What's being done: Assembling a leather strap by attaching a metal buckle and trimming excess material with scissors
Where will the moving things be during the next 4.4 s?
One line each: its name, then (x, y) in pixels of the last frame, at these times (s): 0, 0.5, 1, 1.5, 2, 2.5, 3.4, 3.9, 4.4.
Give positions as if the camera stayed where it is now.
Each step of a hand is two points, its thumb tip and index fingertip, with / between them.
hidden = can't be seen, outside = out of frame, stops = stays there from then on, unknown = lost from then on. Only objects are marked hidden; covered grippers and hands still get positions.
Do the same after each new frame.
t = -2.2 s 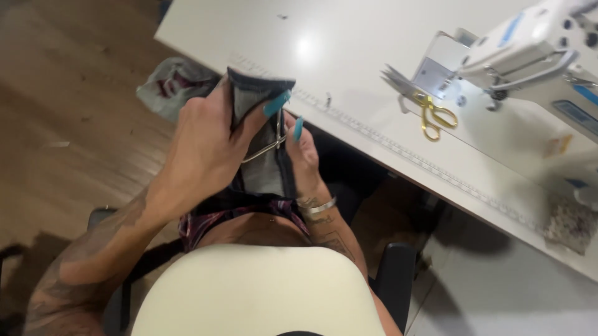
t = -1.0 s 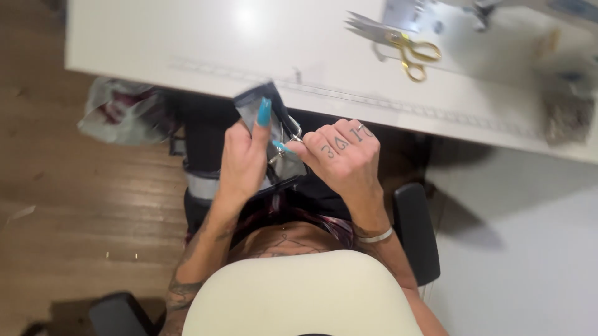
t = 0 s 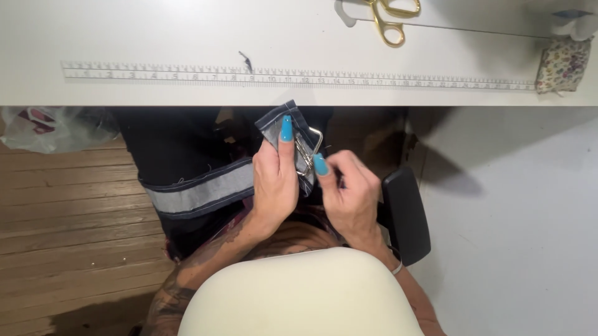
dark denim strap with grey underside: (301, 173) (301, 152) (305, 158) (305, 157) (293, 157) (287, 162) (285, 162) (293, 166) (289, 159)
silver metal buckle: (308, 152) (319, 146) (319, 133) (319, 130) (311, 137) (307, 149) (309, 149) (309, 150) (305, 148)
left hand: (287, 132)/(301, 154) (290, 129)/(266, 95) (293, 124)/(302, 125) (293, 124)/(298, 136) (304, 144)/(294, 143) (290, 139)/(277, 143) (291, 163)/(279, 159) (299, 137)/(287, 164) (276, 127)/(288, 145)
right hand: (321, 161)/(329, 174) (332, 150)/(322, 164) (335, 142)/(320, 155) (336, 137)/(329, 157) (323, 145)/(317, 163) (323, 153)/(306, 165) (329, 147)/(307, 154) (328, 145)/(314, 158) (326, 139)/(317, 153)

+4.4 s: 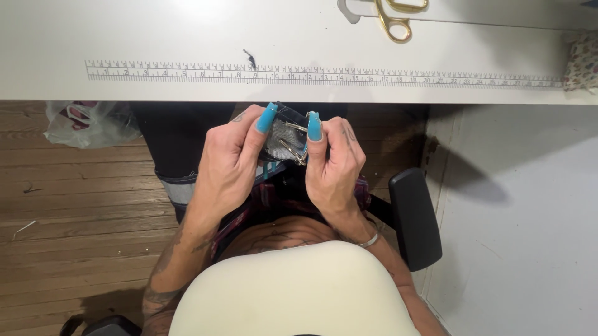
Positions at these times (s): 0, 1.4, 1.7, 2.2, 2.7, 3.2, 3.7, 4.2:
dark denim strap with grey underside: (281, 147) (284, 154) (275, 150) (257, 151) (248, 152) (245, 150) (253, 149) (255, 144)
silver metal buckle: (298, 138) (301, 130) (290, 133) (279, 140) (267, 137) (261, 137) (268, 133) (272, 130)
left hand: (266, 115)/(280, 134) (279, 132)/(284, 123) (264, 135)/(270, 121) (241, 114)/(252, 134) (233, 113)/(251, 124) (221, 114)/(242, 119) (242, 105)/(252, 115) (244, 96)/(253, 95)
right hand: (317, 128)/(312, 144) (308, 129)/(306, 142) (305, 130)/(301, 143) (290, 129)/(292, 147) (272, 126)/(282, 146) (268, 123)/(275, 144) (274, 113)/(278, 132) (277, 112)/(283, 131)

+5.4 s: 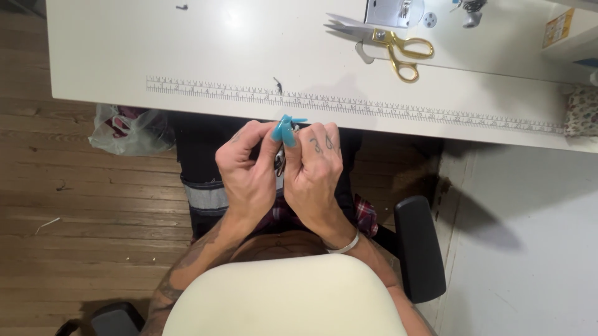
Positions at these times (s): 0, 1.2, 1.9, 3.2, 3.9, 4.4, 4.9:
dark denim strap with grey underside: (279, 175) (291, 140) (250, 136) (257, 141) (270, 122) (281, 102) (293, 100)
silver metal buckle: (282, 154) (301, 88) (269, 51) (279, 66) (282, 64) (288, 44) (293, 49)
left hand: (281, 124)/(290, 124) (281, 41)/(282, 74) outside (288, 18)/(269, 48) (249, 6)/(246, 21) (274, 23)/(265, 19) (304, 62)/(281, 57)
right hand: (287, 133)/(293, 153) (330, 73)/(335, 95) (265, 92)/(241, 87) (281, 85)/(286, 63) (282, 59)/(286, 44) (296, 32)/(316, 24) (292, 28)/(303, 20)

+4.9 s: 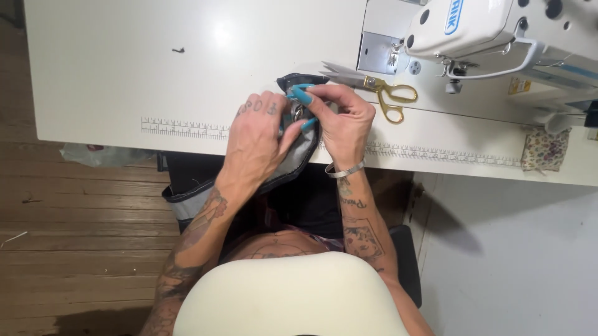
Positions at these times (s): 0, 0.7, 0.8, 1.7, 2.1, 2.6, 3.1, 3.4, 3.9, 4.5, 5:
dark denim strap with grey underside: (297, 154) (296, 142) (299, 142) (298, 152) (312, 156) (312, 160) (302, 167) (296, 161) (285, 155) stops
silver metal buckle: (298, 107) (311, 83) (311, 83) (318, 90) (323, 112) (322, 114) (311, 108) (307, 107) (300, 102) stops
left hand: (308, 120)/(285, 111) (304, 94)/(292, 104) (302, 91)/(290, 106) (316, 72)/(295, 57) (330, 101)/(300, 74) (319, 104)/(300, 116) (309, 97)/(294, 125) (303, 88)/(301, 122) (281, 84)/(280, 107) (269, 88)/(274, 107) (278, 91)/(281, 104)
right hand: (298, 91)/(309, 84) (331, 109)/(344, 101) (314, 117)/(331, 91) (319, 115)/(341, 93) (324, 138)/(344, 151) (323, 141)/(341, 151) (317, 113)/(315, 132) (323, 111)/(312, 128) (313, 106)/(309, 126) (309, 104)/(305, 125) (304, 102)/(303, 125)

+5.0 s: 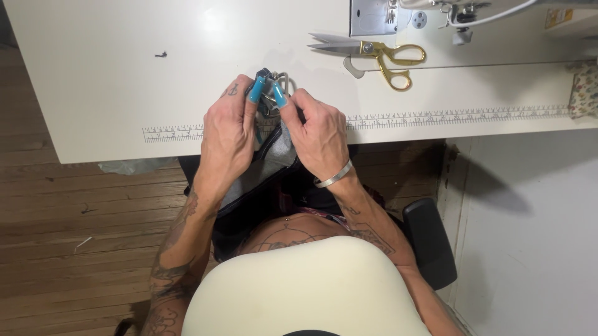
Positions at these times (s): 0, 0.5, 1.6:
dark denim strap with grey underside: (276, 154) (275, 157) (259, 169)
silver metal buckle: (279, 91) (277, 93) (264, 94)
left hand: (254, 88)/(263, 99) (259, 100)/(262, 97) (244, 110)/(247, 92)
right hand: (284, 94)/(291, 117) (283, 99)/(290, 117) (259, 112)/(272, 117)

